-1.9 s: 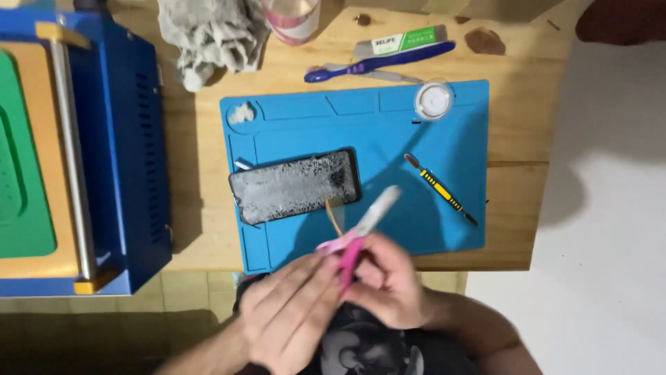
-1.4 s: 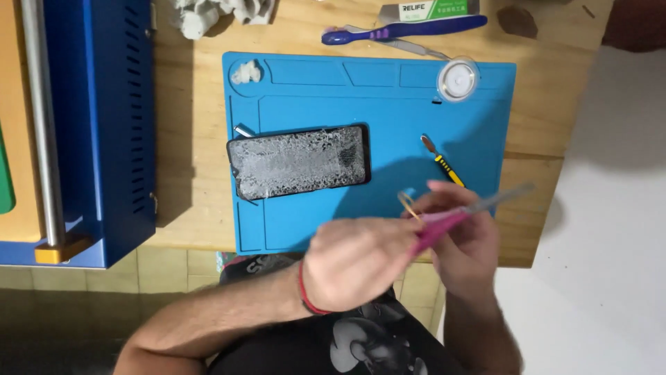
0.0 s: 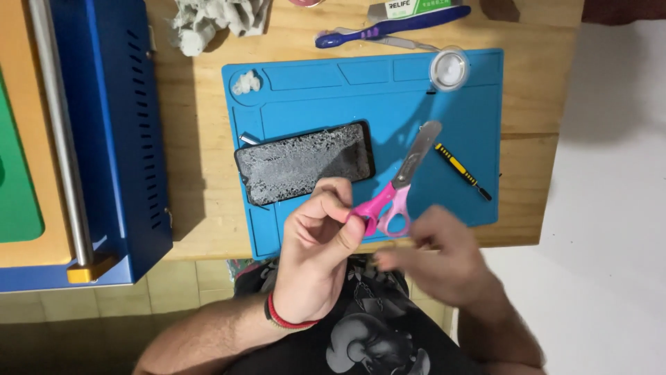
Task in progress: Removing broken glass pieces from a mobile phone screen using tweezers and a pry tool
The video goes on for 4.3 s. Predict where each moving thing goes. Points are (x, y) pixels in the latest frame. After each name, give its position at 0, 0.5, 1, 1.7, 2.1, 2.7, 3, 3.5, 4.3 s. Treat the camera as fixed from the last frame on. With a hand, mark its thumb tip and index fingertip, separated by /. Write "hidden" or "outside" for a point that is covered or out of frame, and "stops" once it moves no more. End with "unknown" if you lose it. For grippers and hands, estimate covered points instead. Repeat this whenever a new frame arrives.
pink scissors: (398, 185) (427, 240) (471, 218) (611, 153) (624, 175) (409, 126) (367, 148) (338, 176) (364, 263)
small white round spool: (448, 69) (448, 69) (448, 69) (460, 59) (466, 53) (344, 163) (281, 200) (275, 215) (259, 268)
left hand: (363, 221)/(350, 226) (387, 260)/(369, 263) (427, 233)/(420, 237) (468, 51)/(477, 39) (425, 42)/(501, 12) (333, 162)/(344, 119) (292, 192)/(283, 188) (272, 201)/(272, 180) (273, 252)/(280, 217)
right hand: (385, 263)/(395, 251) (544, 13)/(555, 10) (463, 249)/(451, 216) (546, 196)/(537, 164) (569, 214)/(550, 177) (370, 177)/(372, 126) (352, 183)/(348, 162) (338, 239)/(309, 181) (395, 284)/(376, 301)

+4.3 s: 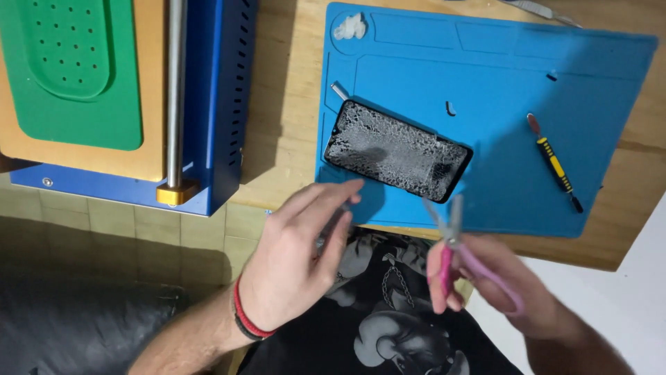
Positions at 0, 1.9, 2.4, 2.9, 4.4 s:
pink scissors: (454, 248) (620, 90) (638, 55) (662, 51) (594, 222)
right hand: (475, 277)/(438, 289) (613, 107)/(631, 100) (642, 93)/(642, 73) (592, 121)/(587, 122) (544, 241)/(561, 221)

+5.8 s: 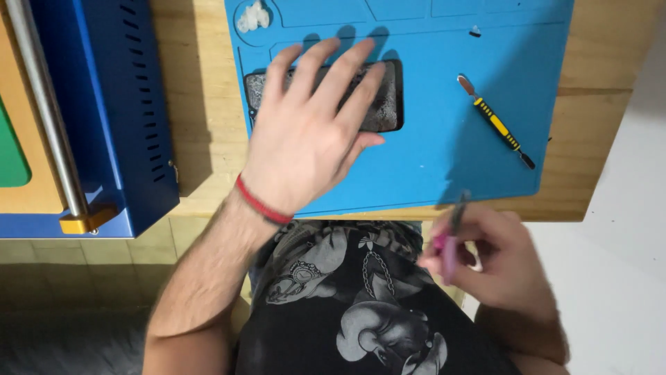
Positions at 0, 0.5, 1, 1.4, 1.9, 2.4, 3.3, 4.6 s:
pink scissors: (452, 237) (528, 324) (633, 245) (507, 167) (454, 138) (415, 193) (476, 196) outside
left hand: (384, 142)/(374, 67) (419, 237)/(420, 236) (421, 303)/(390, 297) (355, 353)/(337, 335) (315, 308)/(294, 242) (302, 294)/(289, 304) (190, 249)/(201, 242) (323, 277)/(345, 234)
right hand: (423, 262)/(435, 240) (526, 335)/(504, 342) (605, 246)/(598, 224) (473, 195)/(488, 170) (431, 171)/(447, 150) (418, 202)/(428, 221) (478, 216)/(466, 190) (362, 154)/(318, 66)

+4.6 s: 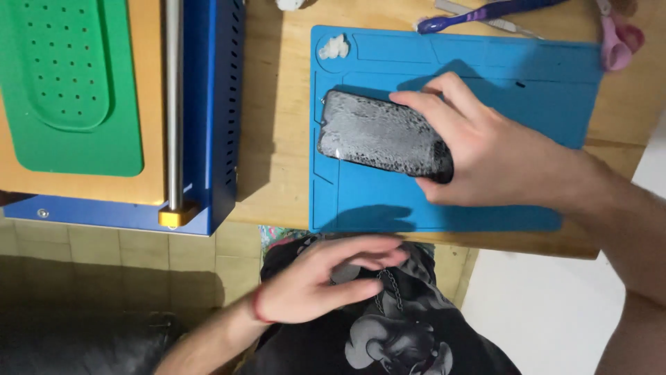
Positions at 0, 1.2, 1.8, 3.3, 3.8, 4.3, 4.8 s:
phone with shattered screen: (385, 135) (423, 183) (480, 178) (515, 148) (488, 139) (477, 131) (472, 173)
left hand: (378, 291)/(399, 251) (384, 190)/(408, 135) (215, 343)/(234, 315) (150, 269)/(151, 266) (250, 262)/(251, 250) (460, 193)/(430, 109) (476, 184)/(481, 114)
right hand: (420, 177)/(394, 94) (445, 211)/(465, 125) (485, 178)/(481, 144) (536, 155)/(535, 102) (505, 142)/(495, 101) (492, 133)/(486, 90) (508, 120)/(510, 107)

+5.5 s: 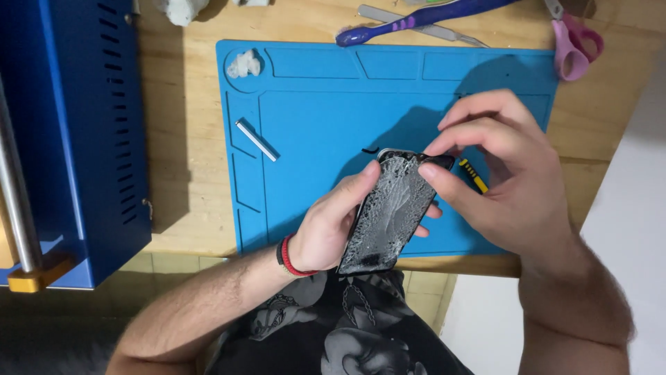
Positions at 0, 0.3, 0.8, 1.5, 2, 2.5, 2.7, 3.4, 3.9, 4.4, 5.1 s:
phone with shattered screen: (393, 211) (391, 212) (396, 201) (391, 181) (362, 162) (362, 158) (362, 159) (362, 160) (363, 161) (358, 161) (345, 159)
left hand: (372, 165)/(430, 187) (380, 179)/(390, 195) (380, 174)/(391, 163) (392, 125)/(421, 135) (351, 101)/(355, 119) (356, 100)/(338, 132) (361, 100)/(333, 131) (361, 96)/(332, 129) (363, 95)/(331, 129) (356, 95)/(317, 126) (300, 75)/(367, 125)
right hand: (424, 162)/(431, 152) (421, 166)/(429, 156) (421, 155)/(431, 146) (404, 137)/(413, 118) (374, 112)/(377, 89) (387, 116)/(385, 89) (387, 116)/(388, 86) (395, 85)/(389, 85) (397, 81)/(392, 84) (392, 81)/(385, 84) (382, 97)/(377, 99)

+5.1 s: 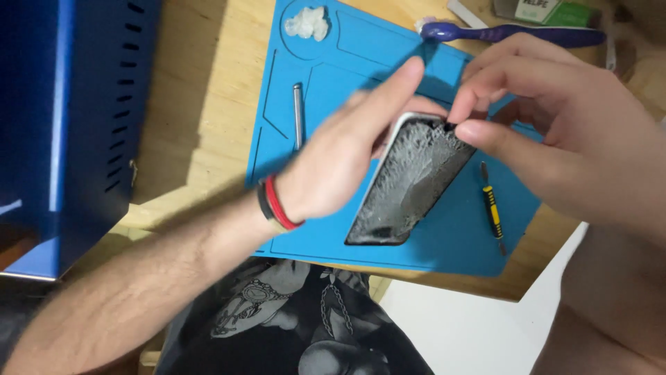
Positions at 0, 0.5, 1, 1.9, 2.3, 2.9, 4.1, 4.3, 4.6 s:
phone with shattered screen: (410, 179) (400, 183) (392, 233) (432, 197) (434, 195) (428, 193) (420, 192) stops
purple toothbrush: (513, 34) (513, 34) (510, 25) (499, 44) stops
thin metal scalpel tool: (470, 17) (470, 17) (491, 35) (618, 90) (583, 93) (551, 95) (534, 85) (522, 87) (526, 88)
left hand: (412, 82)/(451, 152) (373, 91)/(463, 129) (401, 181)/(439, 179) (453, 195)/(472, 167) (452, 193)/(468, 167) (451, 187)/(460, 168) (446, 186)/(462, 161) (447, 186)/(462, 164) (446, 189)/(462, 171)
right hand: (461, 122)/(454, 122) (539, 142)/(543, 142) (515, 57)/(516, 50) (581, 89)/(582, 76) (539, 86)/(538, 85) (521, 97)/(534, 99) (504, 80)/(499, 78) (494, 82)/(490, 82) (492, 92)/(493, 86)

